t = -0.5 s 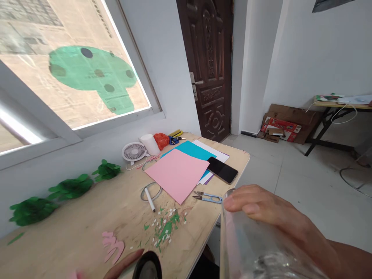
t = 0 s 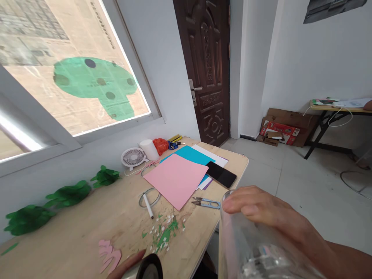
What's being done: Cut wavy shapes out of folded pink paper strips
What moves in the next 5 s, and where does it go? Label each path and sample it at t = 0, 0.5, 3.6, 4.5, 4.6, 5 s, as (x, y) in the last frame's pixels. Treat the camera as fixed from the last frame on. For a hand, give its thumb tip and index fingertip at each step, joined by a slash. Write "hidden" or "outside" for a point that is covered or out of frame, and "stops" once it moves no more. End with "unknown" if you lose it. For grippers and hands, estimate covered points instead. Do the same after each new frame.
clear water bottle: (262, 244) (269, 252) (162, 138) stops
right hand: (256, 263)/(243, 213) (250, 257)/(240, 209) (130, 175)/(133, 176) outside outside outside

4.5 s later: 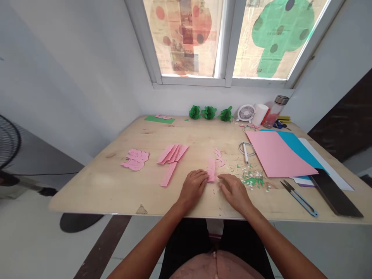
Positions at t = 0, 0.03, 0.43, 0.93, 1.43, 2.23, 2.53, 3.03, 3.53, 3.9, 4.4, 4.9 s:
folded pink paper strip: (211, 170) (211, 170) (211, 170) (209, 167) (213, 160) (207, 153) (207, 152) (207, 153) (210, 156) (210, 155) (206, 154) (205, 154)
wavy pink paper cutout: (220, 158) (220, 158) (220, 158) (220, 158) (220, 158) (220, 158) (216, 158) (218, 150) (212, 153) (213, 153) (215, 152) (217, 149)
left hand: (206, 180)/(211, 178) (206, 180)/(211, 179) (205, 175)/(208, 177) (201, 169)/(205, 174) (211, 155)/(212, 157) (205, 147)/(205, 154) (204, 147)/(203, 153) (205, 146)/(205, 153) (209, 147)/(209, 157) (209, 147)/(209, 156) (205, 146)/(204, 154) (207, 147)/(205, 154)
right hand: (221, 183)/(216, 180) (222, 182)/(217, 180) (217, 174)/(215, 175) (214, 170)/(213, 173) (216, 161)/(215, 165) (222, 159)/(222, 160) (222, 160)/(221, 162) (223, 150)/(224, 154) (215, 154)/(217, 157) (216, 154)/(218, 157) (221, 153)/(221, 155) (225, 150)/(222, 151)

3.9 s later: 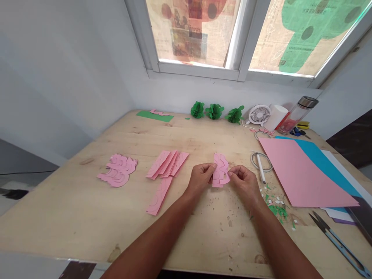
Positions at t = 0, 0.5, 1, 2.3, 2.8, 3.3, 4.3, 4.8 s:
folded pink paper strip: (217, 170) (213, 167) (215, 168) (214, 163) (212, 162) (220, 161) (210, 159) (206, 158)
wavy pink paper cutout: (223, 170) (225, 167) (229, 166) (228, 162) stops
blue thread snips: (337, 242) (337, 242) (337, 242) (320, 224) (237, 171) (241, 168) (232, 175) (223, 182)
left hand: (220, 164)/(219, 176) (213, 160)/(211, 170) (215, 163)/(212, 170) (215, 163)/(214, 168) (213, 162)/(211, 167) (223, 168)/(221, 174) (218, 165)/(214, 167) (217, 164)/(212, 166)
right hand: (227, 172)/(229, 175) (232, 169)/(232, 170) (240, 168)/(235, 168) (316, 219)/(313, 207) (229, 165)/(229, 168) (230, 166)/(233, 176) (234, 166)/(225, 171) (223, 172)/(217, 177)

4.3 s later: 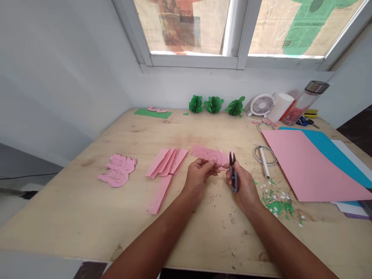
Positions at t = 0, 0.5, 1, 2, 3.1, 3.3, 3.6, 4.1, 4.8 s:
blue thread snips: (233, 171) (223, 180) stops
right hand: (234, 162)/(225, 168) (223, 169)/(216, 174) (224, 169)/(215, 174) (222, 169)/(217, 173) (223, 169)/(218, 175) stops

